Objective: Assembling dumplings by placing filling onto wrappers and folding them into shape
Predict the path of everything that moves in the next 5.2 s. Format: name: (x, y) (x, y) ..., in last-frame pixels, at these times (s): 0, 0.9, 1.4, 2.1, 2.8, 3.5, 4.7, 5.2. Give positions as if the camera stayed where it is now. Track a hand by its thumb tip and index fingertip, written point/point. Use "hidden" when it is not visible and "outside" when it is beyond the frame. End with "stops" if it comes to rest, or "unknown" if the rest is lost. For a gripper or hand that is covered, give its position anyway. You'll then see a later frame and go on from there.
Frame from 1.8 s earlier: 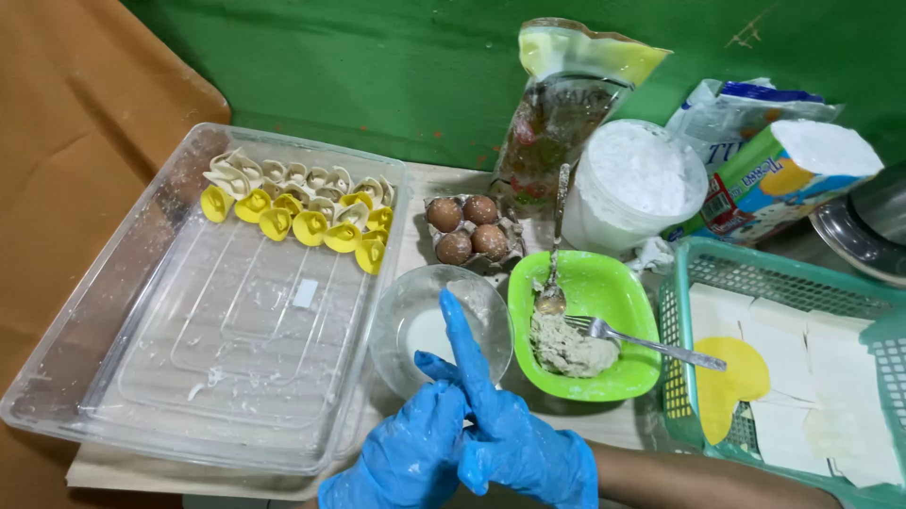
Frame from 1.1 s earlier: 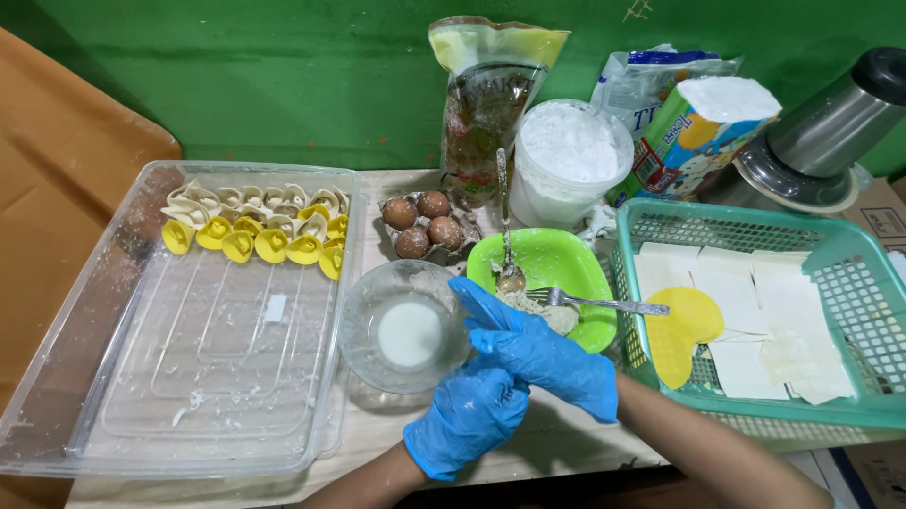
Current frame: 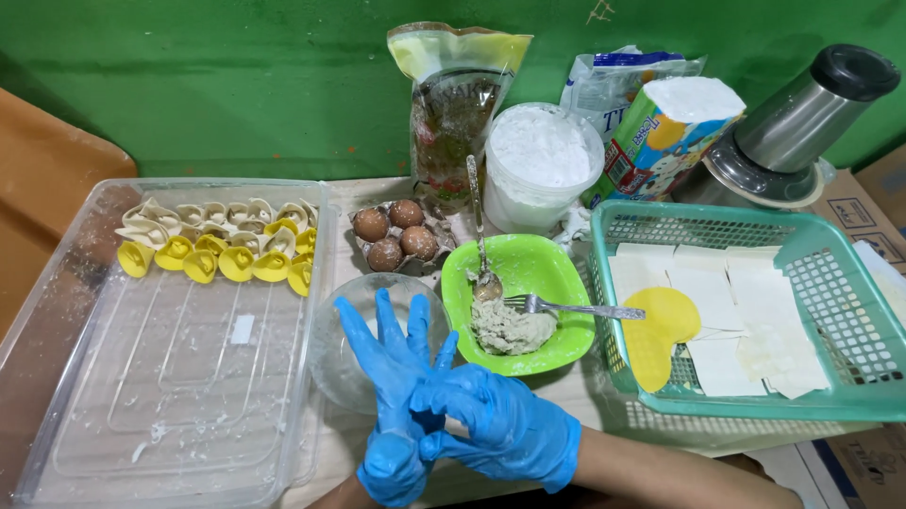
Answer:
round yellow dumpling wrapper: (648, 329) (648, 329) (648, 329) (641, 333) (650, 327) (551, 320) (493, 358) (505, 363)
metal fork: (573, 308) (573, 308) (573, 308) (573, 308) (573, 308) (573, 308) (575, 275) (582, 271)
left hand: (378, 320)/(340, 302) (349, 419)/(376, 321) (455, 383)/(455, 342) (508, 398)/(503, 358) (524, 391)/(514, 350) (520, 364)/(490, 305) (487, 354)/(470, 325) (494, 360)/(492, 332)
right hand: (424, 443)/(417, 403) (403, 420)/(429, 338) (686, 289)/(650, 239) (636, 372)/(624, 338) (642, 356)/(621, 338) (587, 303)/(571, 284) (563, 271)/(532, 264) (589, 248)/(594, 269)

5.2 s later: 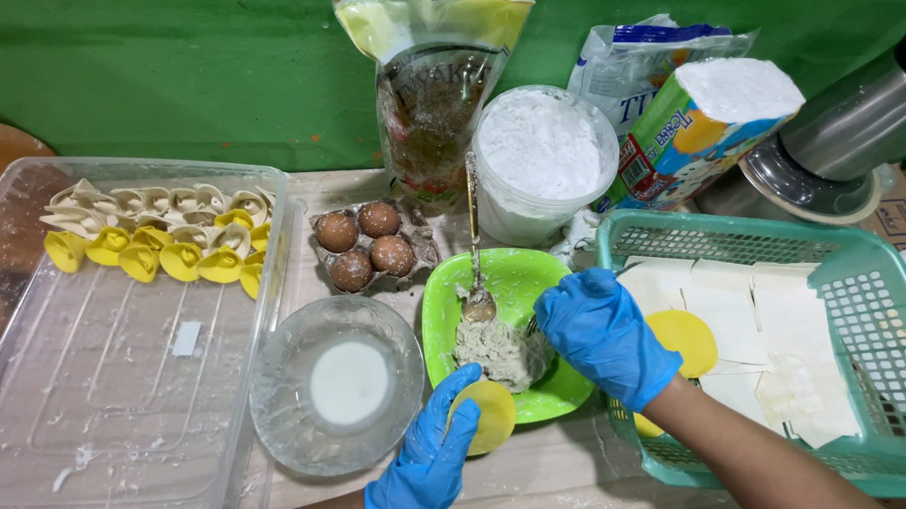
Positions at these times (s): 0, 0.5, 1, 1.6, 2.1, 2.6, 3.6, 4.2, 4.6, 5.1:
metal fork: (580, 297) (579, 283) (561, 291) (569, 291) (569, 292) (566, 299) (576, 286) (568, 283) (555, 266) (571, 272)
left hand: (468, 410)/(471, 368) (474, 412)/(480, 375) (478, 410)/(488, 378) (475, 414)/(490, 379) (472, 413)/(489, 380) (470, 415)/(486, 383) (472, 421)/(496, 396) stops
right hand: (590, 274)/(595, 298) (607, 261)/(590, 262) (536, 282)/(545, 304) (531, 285)/(547, 306) (539, 280)/(554, 310) (546, 290)/(550, 312) (539, 271)/(552, 294) (566, 263)/(564, 281) (559, 260)/(574, 276) (578, 261)/(585, 277)

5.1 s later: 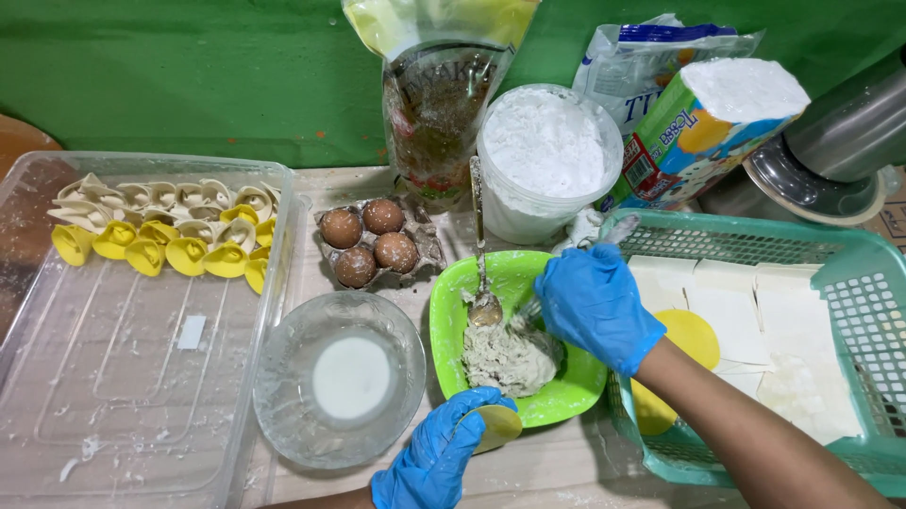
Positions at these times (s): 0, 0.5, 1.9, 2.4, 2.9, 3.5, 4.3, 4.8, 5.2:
round yellow dumpling wrapper: (490, 427) (488, 427) (478, 410) (481, 407) (474, 399) (459, 374) stops
metal fork: (573, 271) (570, 276) (586, 265) (559, 272) (573, 275) (550, 296) (562, 340) (571, 352) (567, 350)
dollop of pale filling: hidden hidden hidden hidden hidden (488, 320) (480, 371) (480, 364) (477, 373)
left hand: (474, 421)/(499, 397) (472, 421)/(495, 394) (481, 417)/(464, 359) (474, 401)/(475, 355) (466, 395)/(470, 352) (441, 365)/(443, 331) (438, 364)/(463, 336) stops
right hand: (580, 261)/(587, 277) (583, 260)/(589, 282) (579, 268)/(567, 283) (578, 256)/(584, 271) (540, 289)/(559, 297) (513, 309)/(539, 313) (520, 365)/(489, 349) (513, 368)/(490, 356) (509, 366)/(485, 360)

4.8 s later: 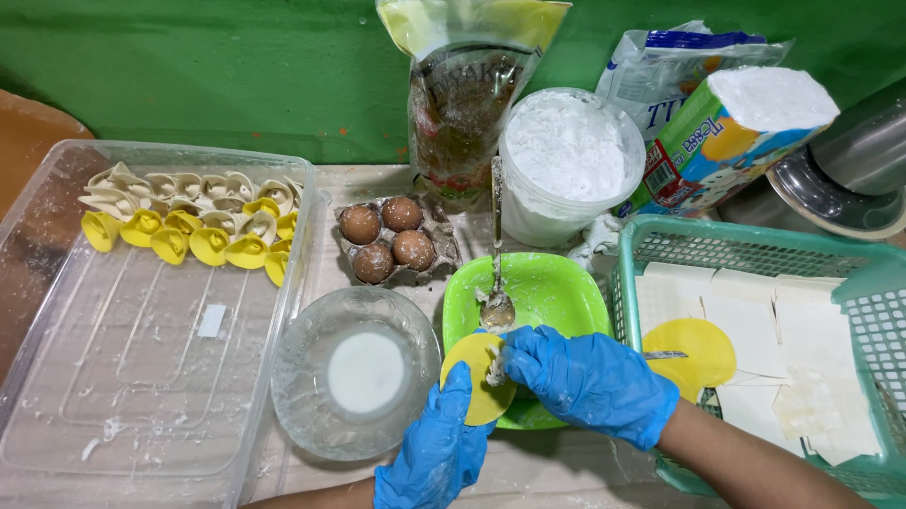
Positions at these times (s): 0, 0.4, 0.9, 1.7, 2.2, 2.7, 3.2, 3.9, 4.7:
metal fork: (589, 362) (586, 360) (595, 352) (590, 349) (597, 360) (606, 344) (589, 349) (605, 351) (599, 347)
dollop of pale filling: (495, 370) (493, 379) (495, 387) (485, 382) (489, 384) (492, 375) (495, 380) (495, 379) (500, 390)
left hand: (458, 371)/(484, 340) (456, 368)/(485, 341) (460, 367)/(485, 337) (459, 369)/(484, 345) (473, 369)/(488, 356) (481, 372)/(488, 340) (481, 374)/(495, 337) (472, 369)/(489, 333) (474, 370)/(504, 342)
right hand: (529, 375)/(506, 362) (526, 373)/(502, 367) (519, 367)/(525, 364) (522, 372)/(499, 361) (523, 379)/(485, 366) (516, 384)/(502, 365) (535, 375)/(503, 362) (528, 391)/(502, 355) (521, 440)/(495, 381)

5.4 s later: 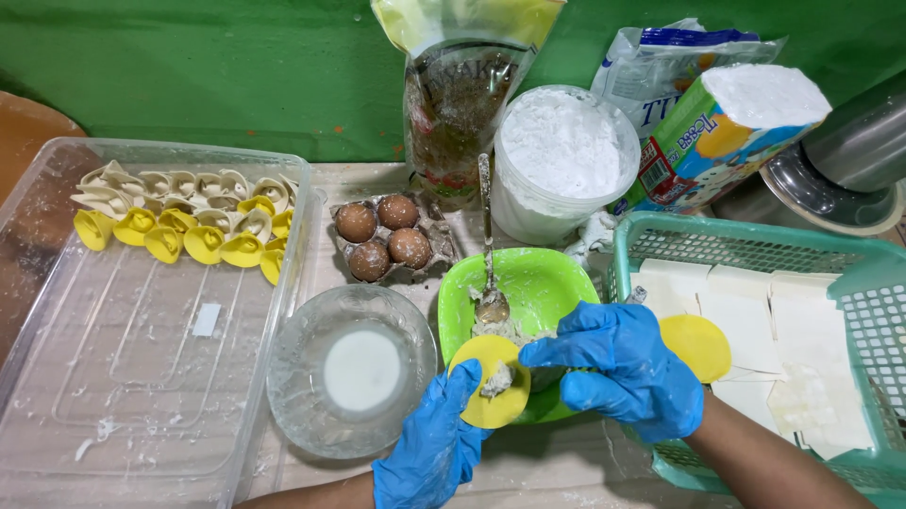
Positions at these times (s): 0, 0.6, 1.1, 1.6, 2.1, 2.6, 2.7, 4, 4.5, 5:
metal fork: (602, 336) (577, 358) (587, 359) (588, 354) (594, 346) (593, 345) (590, 345) (600, 338) (598, 341) (596, 331)
left hand: (468, 363)/(503, 367) (467, 370)/(492, 374) (466, 364)/(478, 389) (471, 368)/(494, 350) (473, 366)/(497, 342) (472, 368)/(489, 337) (472, 367)/(489, 337) (473, 365)/(490, 372) (472, 367)/(489, 371) (471, 366)/(488, 363)
right hand: (567, 397)/(522, 356) (505, 425)/(490, 413) (513, 403)/(493, 396) (512, 398)/(489, 383) (512, 373)/(526, 362) (515, 372)/(503, 356) (505, 365)/(536, 365) (521, 353)/(513, 348) (529, 363)/(510, 358) (546, 341)/(515, 326)

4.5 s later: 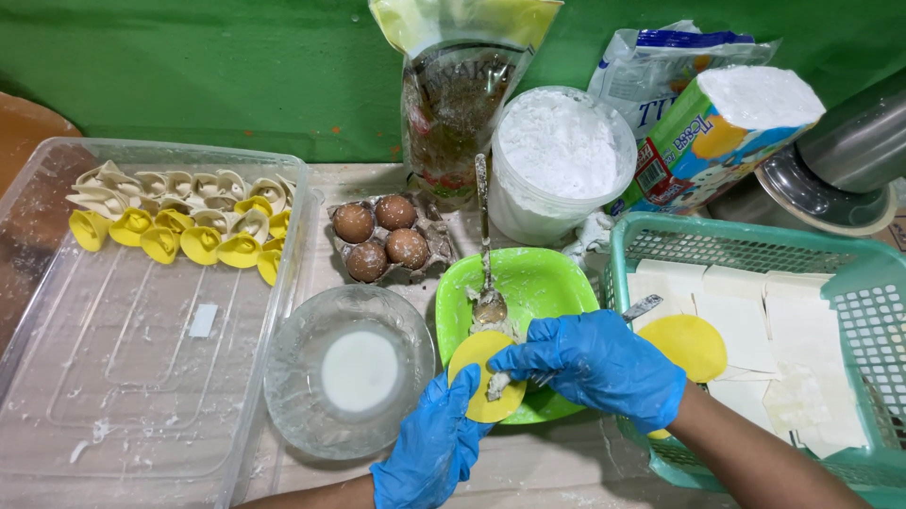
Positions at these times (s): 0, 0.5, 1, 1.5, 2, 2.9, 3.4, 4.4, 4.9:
round yellow dumpling wrapper: (487, 376) (483, 367) (482, 369) (470, 383) (334, 343) (366, 361) (365, 365) (337, 358) (343, 357)
metal fork: (595, 342) (593, 332) (630, 327) (592, 317) (584, 324) stops
dollop of pale filling: (498, 382) (499, 367) (495, 367) (485, 384) (351, 344) (382, 362) (381, 367) (354, 358) (359, 355)
left hand: (469, 368)/(487, 373) (468, 368)/(485, 364) (468, 371)/(480, 359) (454, 389)/(469, 359) (307, 344)/(341, 323) (342, 357)/(373, 337) (342, 362)/(372, 341) (312, 361)/(339, 339) (325, 362)/(348, 341)
right hand: (526, 364)/(507, 360) (544, 342)/(512, 327) (563, 317)/(544, 303) (541, 315)/(522, 293) (462, 358)/(445, 364) (437, 326)/(400, 334) (436, 365)/(408, 368) (432, 361)/(437, 361) (424, 364)/(403, 358)

